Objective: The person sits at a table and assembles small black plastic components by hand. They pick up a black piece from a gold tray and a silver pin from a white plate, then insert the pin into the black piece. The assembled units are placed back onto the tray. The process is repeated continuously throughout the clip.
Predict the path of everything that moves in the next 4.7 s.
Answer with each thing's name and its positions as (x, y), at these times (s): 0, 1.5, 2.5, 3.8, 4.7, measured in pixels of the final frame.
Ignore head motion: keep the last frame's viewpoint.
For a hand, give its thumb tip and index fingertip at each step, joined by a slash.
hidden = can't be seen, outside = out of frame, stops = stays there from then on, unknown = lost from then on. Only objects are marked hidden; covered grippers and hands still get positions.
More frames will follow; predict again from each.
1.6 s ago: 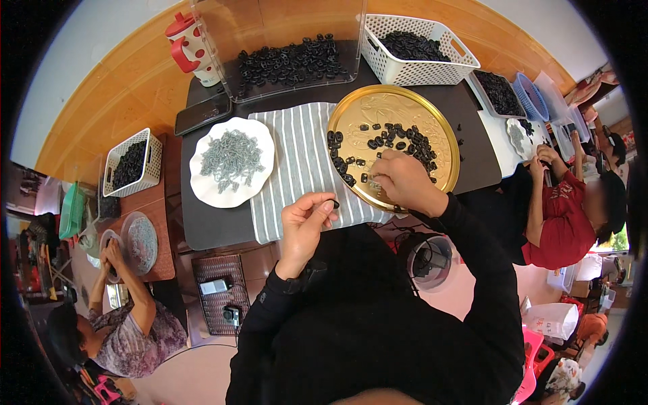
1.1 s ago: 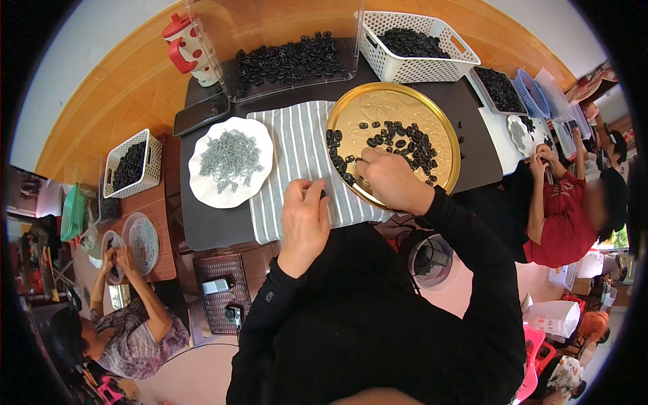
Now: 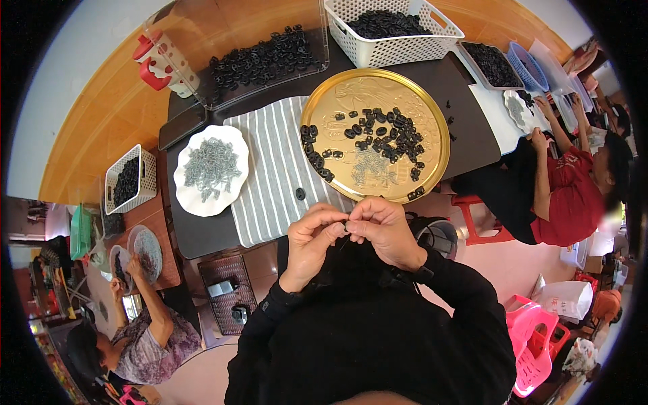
small black plastic insert: (346, 225) (346, 193) (335, 202) (309, 220) (330, 209)
small silver metal pin: (343, 232) (349, 199) (340, 211) hidden hidden
left hand: (341, 226)/(344, 217) (344, 201)/(344, 188) (335, 208)/(334, 195) (306, 226)/(302, 216) (297, 196)/(299, 183)
right hand: (348, 225)/(351, 221) (357, 190)/(354, 188) (343, 202)/(343, 198) (314, 224)/(312, 222) (338, 209)/(335, 209)

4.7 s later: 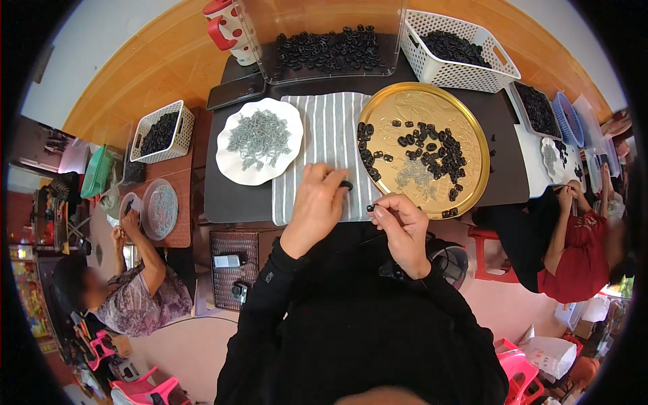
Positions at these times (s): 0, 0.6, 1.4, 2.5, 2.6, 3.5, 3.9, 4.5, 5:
black oval plastic shell: (346, 184) (334, 177) (342, 196) (347, 212) (347, 212) (344, 198) (346, 201) stops
small black plastic insert: (371, 208) (362, 210) (357, 192) (351, 219) (351, 219) (354, 207) (354, 207) (350, 207) (350, 211)
left hand: (340, 187)/(345, 175) (333, 181)/(340, 166) (340, 199)/(345, 187) (343, 213)/(348, 201) (343, 212)/(348, 201) (337, 202)/(340, 189) (340, 205)/(343, 193) stops
right hand: (378, 209)/(375, 208) (369, 209)/(367, 210) (364, 193)/(361, 190) (356, 215)/(355, 219) (356, 214)/(355, 219) (362, 219)/(360, 210) (361, 226)/(362, 216) (357, 215)/(355, 208) (356, 214)/(353, 209)

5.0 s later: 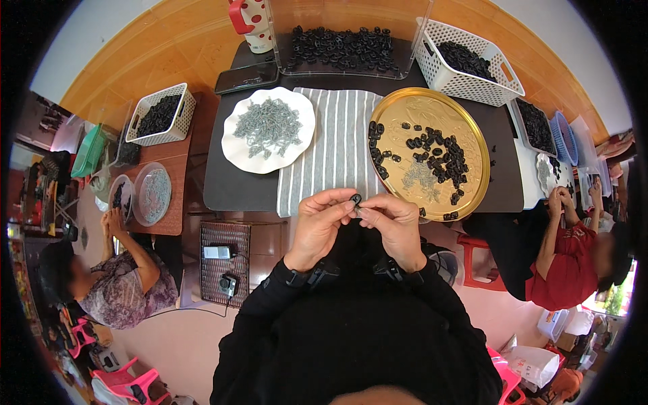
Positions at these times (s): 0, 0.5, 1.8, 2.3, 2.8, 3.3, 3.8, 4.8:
black oval plastic shell: (355, 199) (358, 202) (357, 202) (359, 207) (358, 212) stops
left hand: (347, 204)/(353, 191) (351, 207)/(354, 193) (360, 214)/(358, 194) (362, 219)/(361, 198) (361, 222)/(360, 203) stops
right hand: (364, 210)/(361, 205) (367, 208)/(370, 204) (369, 204)/(373, 201) (370, 206)/(374, 200) (368, 210)/(375, 204) (368, 210)/(372, 202) (369, 211)/(367, 205) (364, 219)/(363, 208)

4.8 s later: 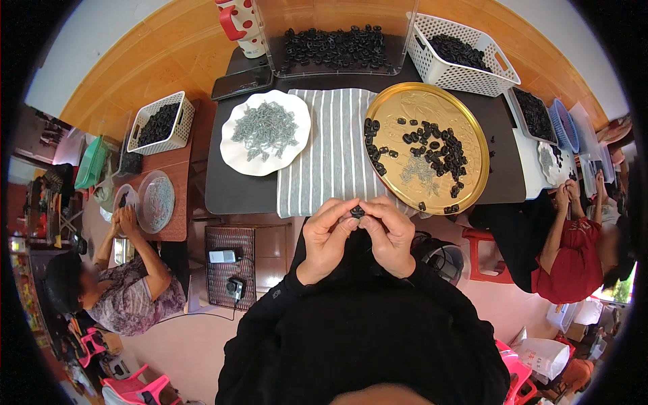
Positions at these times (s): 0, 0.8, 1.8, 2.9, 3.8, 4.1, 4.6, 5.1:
black oval plastic shell: (357, 212) (378, 225) hidden hidden hidden hidden hidden hidden
small black plastic insert: hidden hidden hidden (432, 200) (406, 208) (401, 211) (400, 213) hidden
left hand: (355, 221)/(358, 199) (363, 225)/(365, 196) (354, 219)/(357, 204) (396, 185)/(396, 182) (398, 209)/(398, 200) (392, 215)/(396, 204) (391, 215)/(398, 200) (395, 217)/(406, 200)
right hand: (363, 216)/(361, 205) (390, 215)/(389, 207) (400, 161)/(399, 154) (434, 202)/(433, 195) (413, 209)/(411, 201) (410, 211)/(408, 204) (409, 212)/(404, 206) (410, 219)/(405, 212)

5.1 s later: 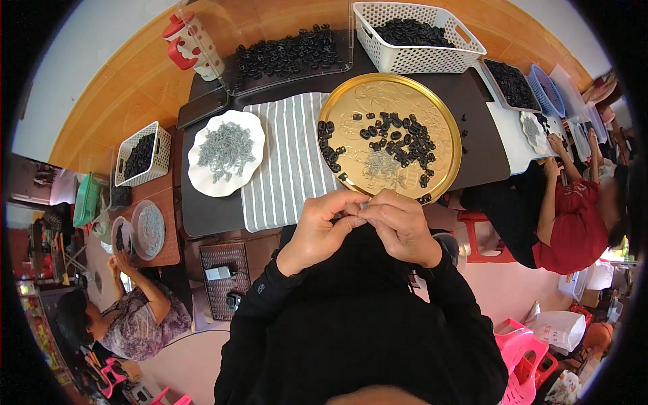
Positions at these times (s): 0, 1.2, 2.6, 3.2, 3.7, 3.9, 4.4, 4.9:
small black plastic insert: hidden (361, 208) (339, 202) (327, 207) (342, 211) (344, 214) (345, 213) (289, 214)
black oval plastic shell: hidden hidden hidden (372, 136) (349, 182) (344, 192) (342, 199) hidden
left hand: (359, 217)/(366, 199) (354, 216)/(364, 194) (334, 208)/(334, 197) (321, 209)/(320, 186) (337, 214)/(333, 181) (340, 216)/(337, 183) (339, 216)/(338, 189) (286, 214)/(282, 198)
right hand: (374, 217)/(364, 212) (369, 210)/(364, 205) (366, 198)/(366, 196) (374, 139)/(375, 133) (359, 181)/(351, 174) (355, 192)/(349, 187) (352, 196)/(347, 192) (331, 201)/(324, 195)

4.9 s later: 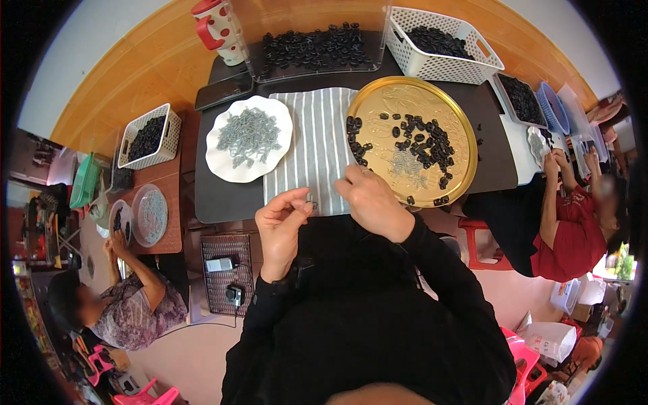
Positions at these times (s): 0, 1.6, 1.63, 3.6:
small black plastic insert: (314, 206) (350, 210) (350, 210) hidden
left hand: (310, 206)/(308, 189) (342, 214)/(344, 194) (343, 214)/(343, 194) (348, 219)/(347, 202)
right hand: (354, 196)/(347, 190) (355, 201)/(347, 197) (354, 202)/(347, 198) (358, 216)/(355, 199)

